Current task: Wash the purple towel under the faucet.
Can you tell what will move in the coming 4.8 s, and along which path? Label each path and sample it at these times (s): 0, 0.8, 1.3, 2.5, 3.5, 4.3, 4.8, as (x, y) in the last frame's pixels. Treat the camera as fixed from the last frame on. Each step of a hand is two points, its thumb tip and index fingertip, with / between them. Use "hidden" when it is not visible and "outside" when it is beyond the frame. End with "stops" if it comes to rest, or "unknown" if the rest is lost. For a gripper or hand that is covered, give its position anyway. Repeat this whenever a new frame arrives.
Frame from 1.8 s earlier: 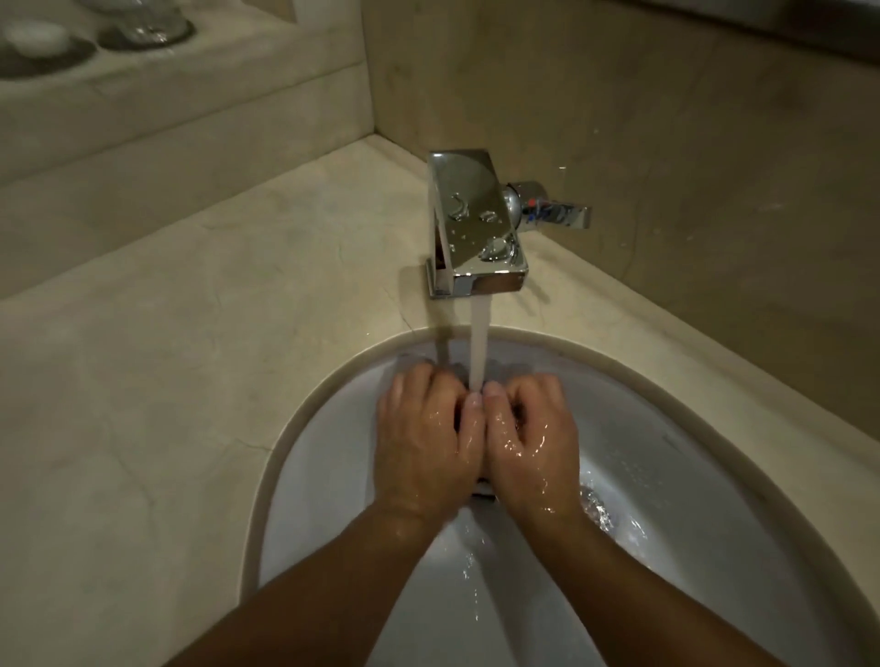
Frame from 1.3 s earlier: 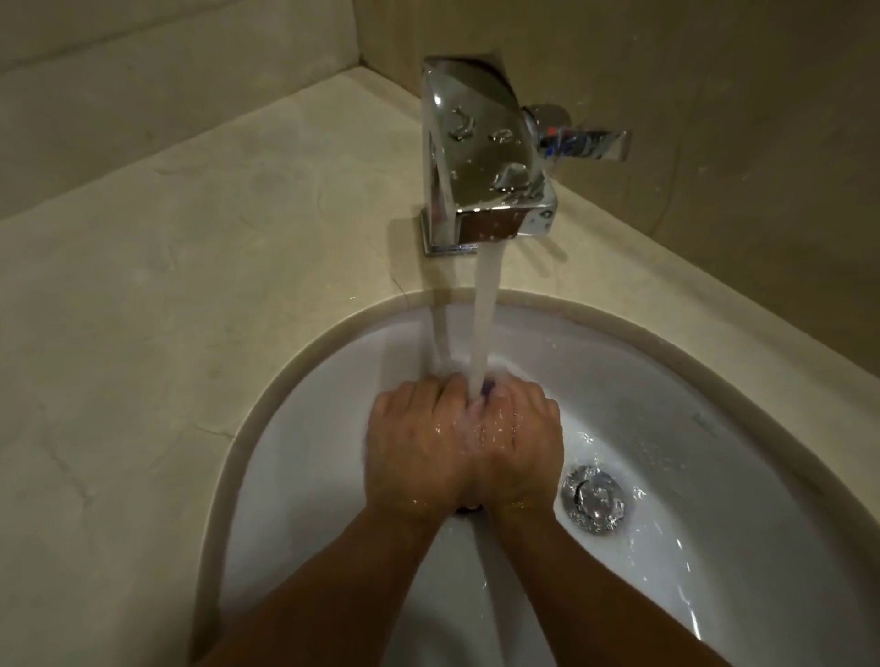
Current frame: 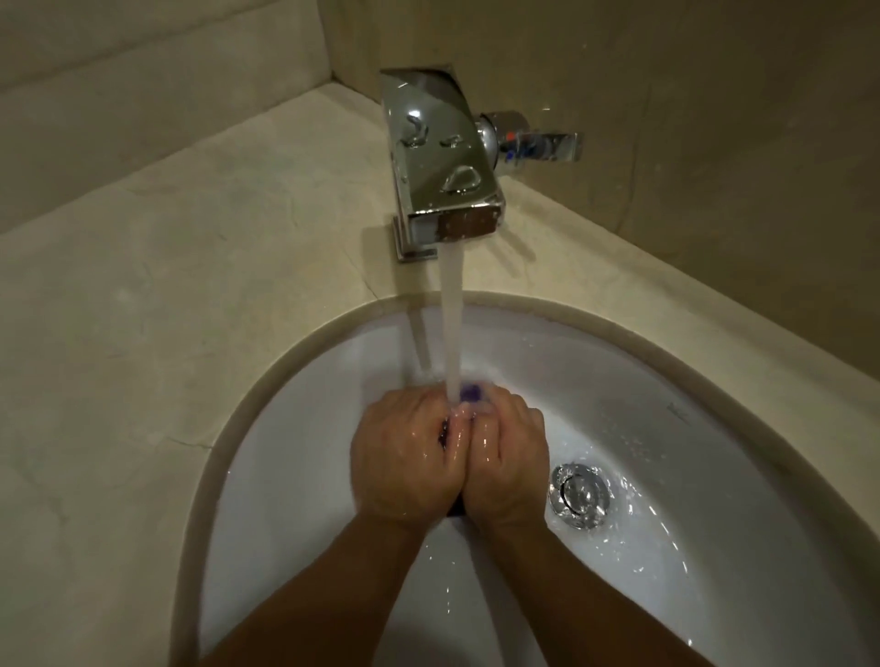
purple towel: (461, 437) (466, 412) (452, 438) (442, 444) (459, 404) (468, 445) (457, 436)
left hand: (456, 401)/(453, 414) (447, 349)/(450, 377) (449, 381)/(441, 407) (445, 394)/(440, 393) (433, 356)/(439, 370) (453, 385)/(431, 399) (416, 355)/(441, 366)
right hand: (483, 403)/(454, 393) (490, 351)/(468, 371) (454, 393)/(445, 396) (452, 393)/(438, 387) (486, 338)/(465, 365) (480, 371)/(473, 395) (494, 358)/(469, 386)

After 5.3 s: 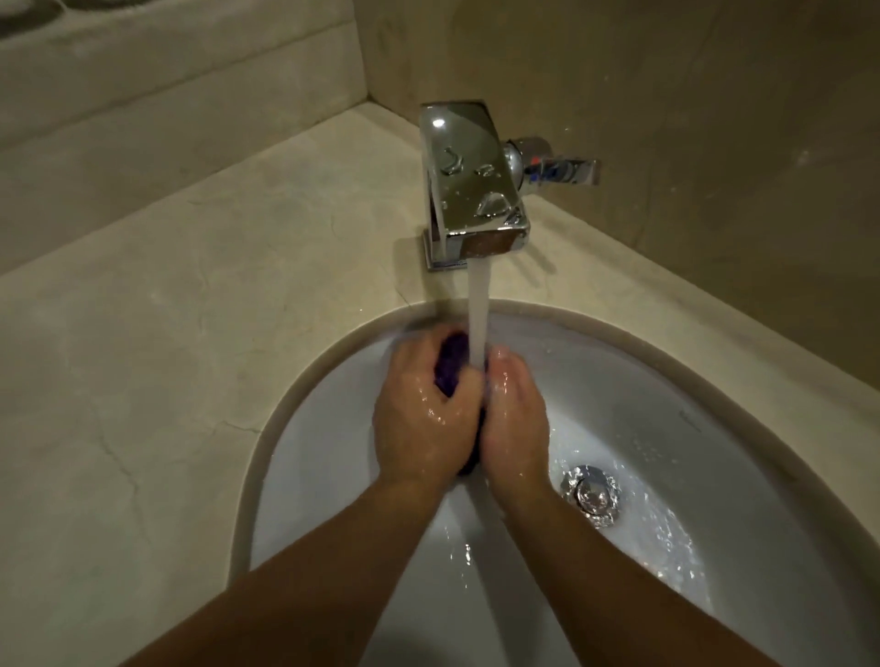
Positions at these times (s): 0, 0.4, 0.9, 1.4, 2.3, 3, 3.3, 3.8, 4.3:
purple towel: (461, 392) (471, 425) (483, 432) (484, 422) (494, 433) (458, 429) (467, 423) (487, 408) (479, 429)
left hand: (478, 354)/(467, 329) (467, 375)/(455, 381) (450, 361)/(454, 363) (492, 360)/(486, 347) (424, 352)/(472, 377) (470, 350)/(494, 366) (461, 362)/(475, 372) (409, 369)/(472, 376) (494, 350)/(504, 352)
right hand: (495, 350)/(474, 346) (483, 371)/(474, 376) (495, 354)/(487, 368) (524, 357)/(510, 352) (510, 383)/(499, 389) (480, 349)/(466, 356) (496, 361)/(481, 380) (530, 366)/(509, 356) (497, 347)/(482, 343)

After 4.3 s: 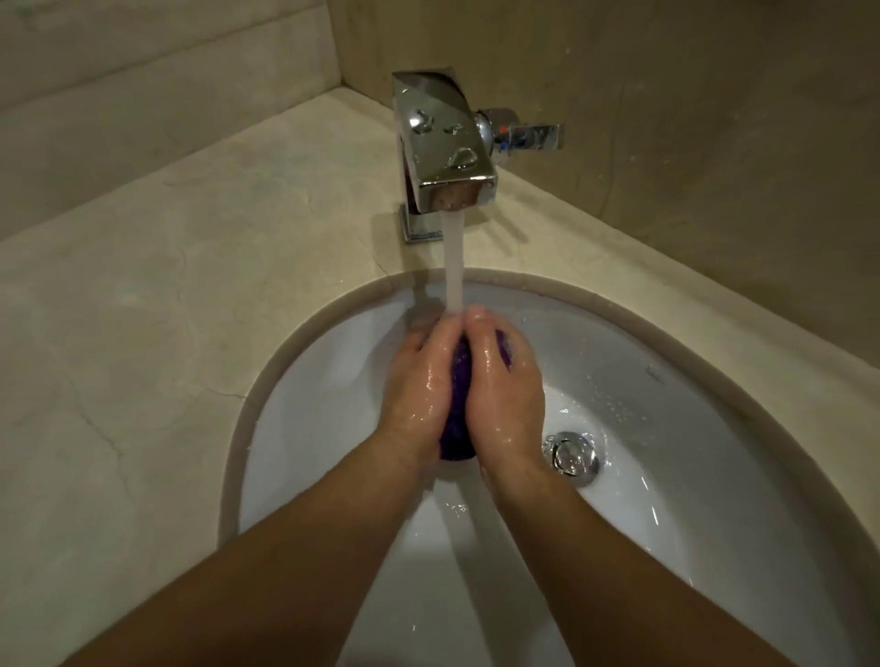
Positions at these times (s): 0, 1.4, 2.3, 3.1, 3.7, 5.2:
purple towel: (459, 391) (453, 391) (462, 388) (458, 374) (444, 364) (442, 385)
left hand: (471, 313)/(482, 318) (457, 324)/(469, 331) (451, 304)/(461, 310) (412, 296)/(443, 309) (455, 292)/(465, 302) (432, 323)/(457, 337)
right hand: (473, 308)/(460, 309) (467, 329)/(456, 344) (506, 304)/(487, 291) (488, 318)/(469, 333) (460, 301)/(444, 301) (456, 322)/(448, 340)

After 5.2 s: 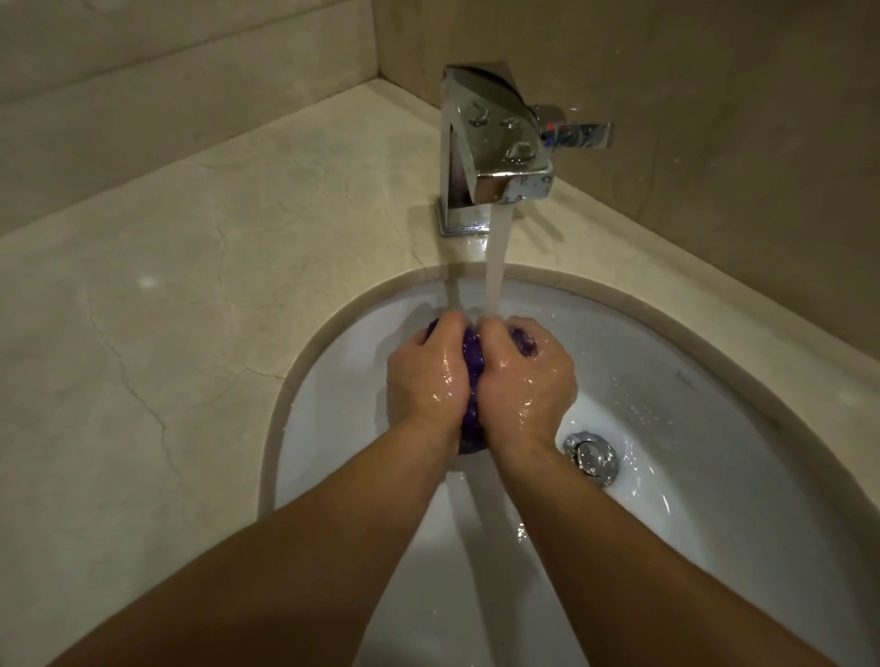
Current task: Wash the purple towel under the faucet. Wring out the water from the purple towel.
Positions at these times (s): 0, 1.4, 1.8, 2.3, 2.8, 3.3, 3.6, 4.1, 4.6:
purple towel: (473, 378) (478, 364) (479, 370) (523, 381) (873, 606) (774, 579) (608, 584) (549, 499) outside
chrome faucet handle: (576, 135) (576, 135) (576, 135) (576, 135) (576, 135) (583, 138) (587, 139) (577, 110) (564, 71)
left hand: (466, 316)/(489, 331) (471, 318)/(490, 320) (478, 311)/(495, 323) (462, 250)/(520, 319) (760, 57)/(713, 264) (648, 135)/(655, 142) (586, 172)/(616, 147) (683, 69)/(568, 164) unknown
right hand: (489, 317)/(481, 334) (491, 312)/(481, 332) (503, 312)/(481, 335) (616, 293)/(534, 311) outside/(871, 462) outside/(811, 476) (802, 572)/(672, 517) (728, 482)/(625, 436) unknown

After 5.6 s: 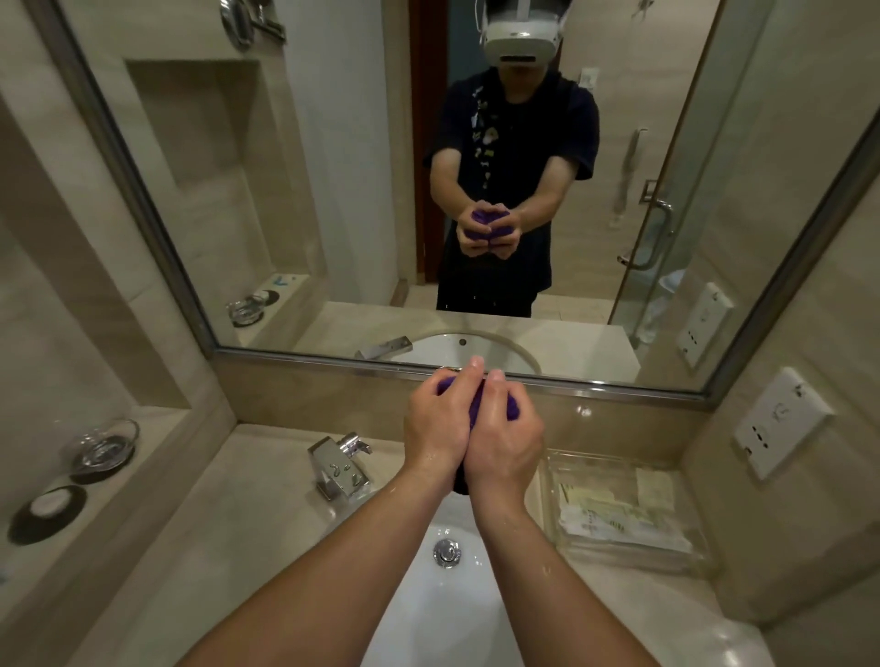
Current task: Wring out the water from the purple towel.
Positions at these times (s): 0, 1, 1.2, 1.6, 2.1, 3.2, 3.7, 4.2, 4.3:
purple towel: (476, 413) (446, 385) (453, 370) (438, 427) (430, 379) (439, 353) (428, 326) (419, 240) (410, 242)
left hand: (481, 357)/(486, 389) (433, 335)/(448, 334) (445, 296)/(478, 319) (438, 339)/(443, 377) (431, 326)/(461, 341) (428, 302)/(440, 296) (457, 183)/(460, 215) outside/(424, 26) (361, 20)/(391, 45)
right hand: (500, 368)/(475, 399) (469, 324)/(469, 295) (469, 314)/(453, 327) (464, 352)/(448, 384) (430, 328)/(447, 305) (460, 199)/(432, 224) (469, 56)/(443, 87) (407, 373)/(414, 374) (434, 350)/(428, 360)

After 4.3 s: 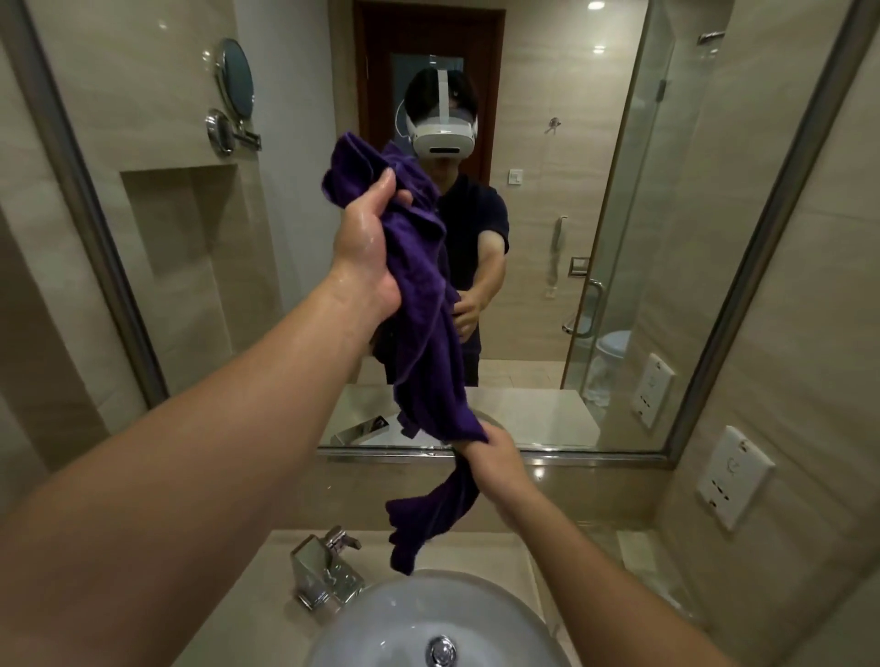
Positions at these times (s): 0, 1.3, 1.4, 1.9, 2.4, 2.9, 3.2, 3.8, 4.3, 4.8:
purple towel: (429, 344) (477, 281) (480, 284) (454, 322) (481, 285) (440, 264) (431, 275) (438, 368) (481, 499) (450, 466)
left hand: (397, 178)/(421, 196) (477, 232)/(480, 216) (486, 201)/(493, 183) (472, 158)/(472, 158) (518, 313)/(495, 292) (425, 190)/(417, 149) (413, 209)/(406, 173) (427, 335)/(486, 365) (487, 442)/(473, 452) (415, 416)/(417, 431)
right hand: (446, 438)/(440, 448) (486, 235)/(484, 223) (477, 222)/(465, 207) (446, 244)/(455, 228) (464, 144)/(461, 164) (469, 288)/(462, 299) (472, 256)/(418, 270) (389, 330)/(403, 320) (454, 467)/(451, 492) (481, 449)/(477, 441)

